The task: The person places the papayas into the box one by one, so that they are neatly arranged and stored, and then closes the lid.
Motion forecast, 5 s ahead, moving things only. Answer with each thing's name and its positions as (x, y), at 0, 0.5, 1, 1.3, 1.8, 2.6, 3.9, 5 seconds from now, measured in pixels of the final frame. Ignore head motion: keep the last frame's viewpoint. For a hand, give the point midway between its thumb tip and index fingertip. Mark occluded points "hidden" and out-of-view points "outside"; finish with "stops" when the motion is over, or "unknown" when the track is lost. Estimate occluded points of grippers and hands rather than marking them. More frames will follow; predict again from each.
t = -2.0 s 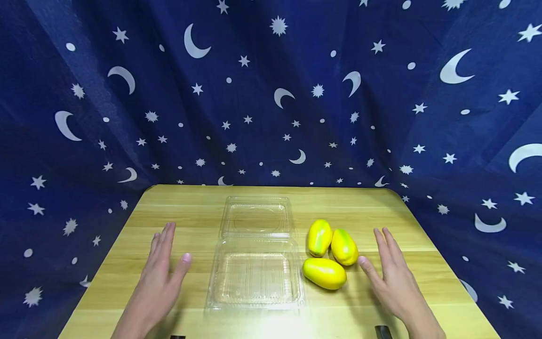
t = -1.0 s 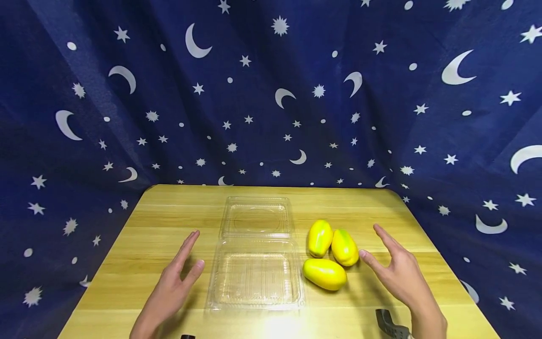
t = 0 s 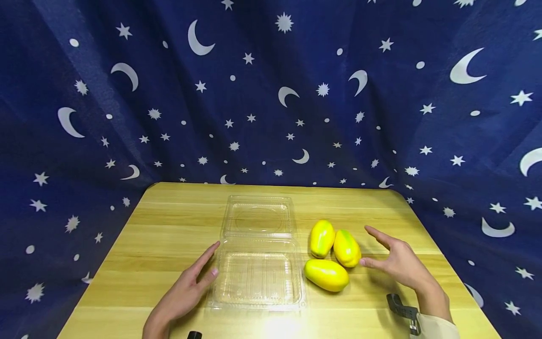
yellow papaya with green stripe: (346, 249) (346, 249) (347, 248) (348, 249) (357, 249) (343, 250) (291, 252) (250, 265)
right hand: (370, 244) (359, 244) (356, 246) (357, 247) (368, 247) (354, 249) (300, 253) (255, 263)

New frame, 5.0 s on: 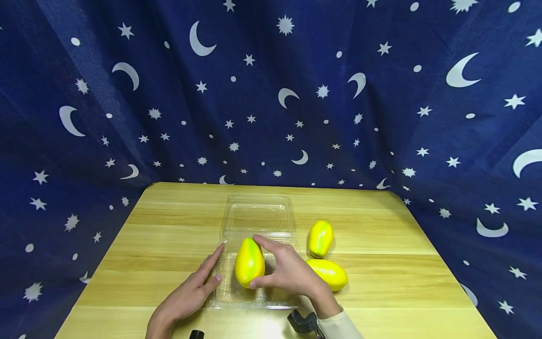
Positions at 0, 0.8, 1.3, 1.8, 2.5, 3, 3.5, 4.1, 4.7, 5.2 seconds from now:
yellow papaya with green stripe: (250, 264) (238, 273) stops
right hand: (255, 262) (242, 273) (237, 275) (244, 272) (265, 272) (298, 266) (325, 263) (346, 266) (354, 267) (349, 272)

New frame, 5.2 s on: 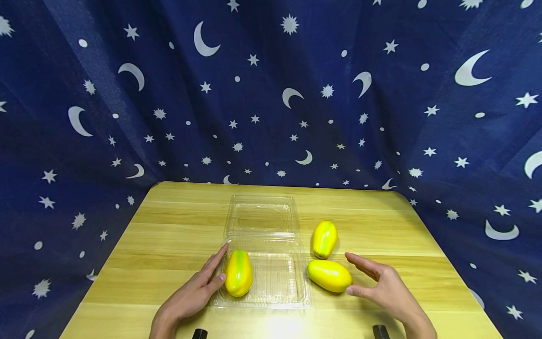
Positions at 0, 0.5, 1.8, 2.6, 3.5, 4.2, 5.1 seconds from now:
yellow papaya: (329, 275) (329, 275) (333, 276) (330, 267) (302, 259) (284, 263) (273, 271)
right hand: (353, 273) (348, 277) (350, 277) (347, 268) (319, 260) (300, 263) (287, 271)

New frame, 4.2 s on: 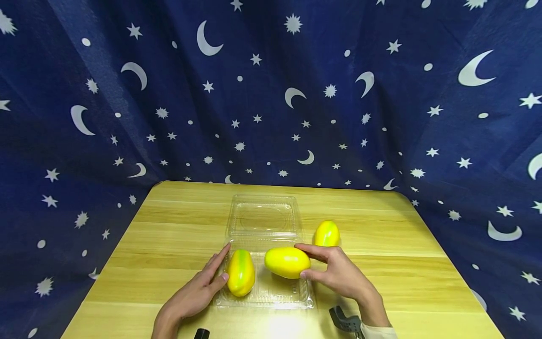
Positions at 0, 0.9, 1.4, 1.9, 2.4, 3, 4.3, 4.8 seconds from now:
yellow papaya: (287, 263) (276, 271) (277, 277) stops
right hand: (302, 263) (290, 271) (290, 278) (291, 283) (289, 284) (295, 275) (363, 251) (367, 246)

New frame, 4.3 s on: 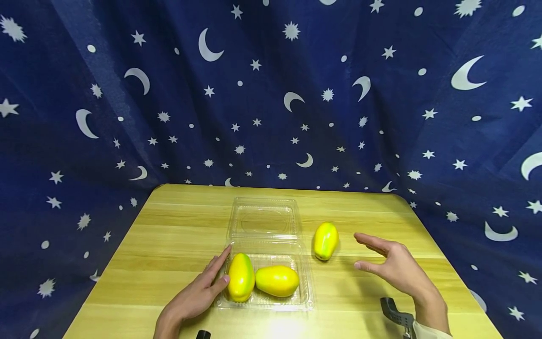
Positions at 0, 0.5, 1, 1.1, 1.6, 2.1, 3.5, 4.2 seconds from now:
right hand: (362, 252) (365, 246) (358, 240) (356, 239) (345, 239) (341, 237) (345, 239) (339, 238)

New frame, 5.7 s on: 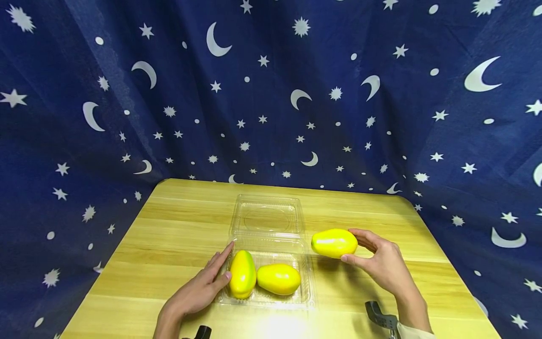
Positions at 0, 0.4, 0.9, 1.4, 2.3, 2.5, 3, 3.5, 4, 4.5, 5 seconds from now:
yellow papaya with green tip: (335, 243) (326, 241) (307, 239) (284, 248) (279, 254) stops
clear plastic clamshell box lid: (268, 218) (268, 218) (268, 218) (268, 218) (268, 218) (268, 218) (268, 218) (268, 218) (268, 218) (270, 218) (271, 205)
right hand: (352, 245) (342, 246) (322, 243) (298, 251) (292, 257) (290, 262) (294, 255) (318, 231) (315, 223) (307, 232) (309, 231)

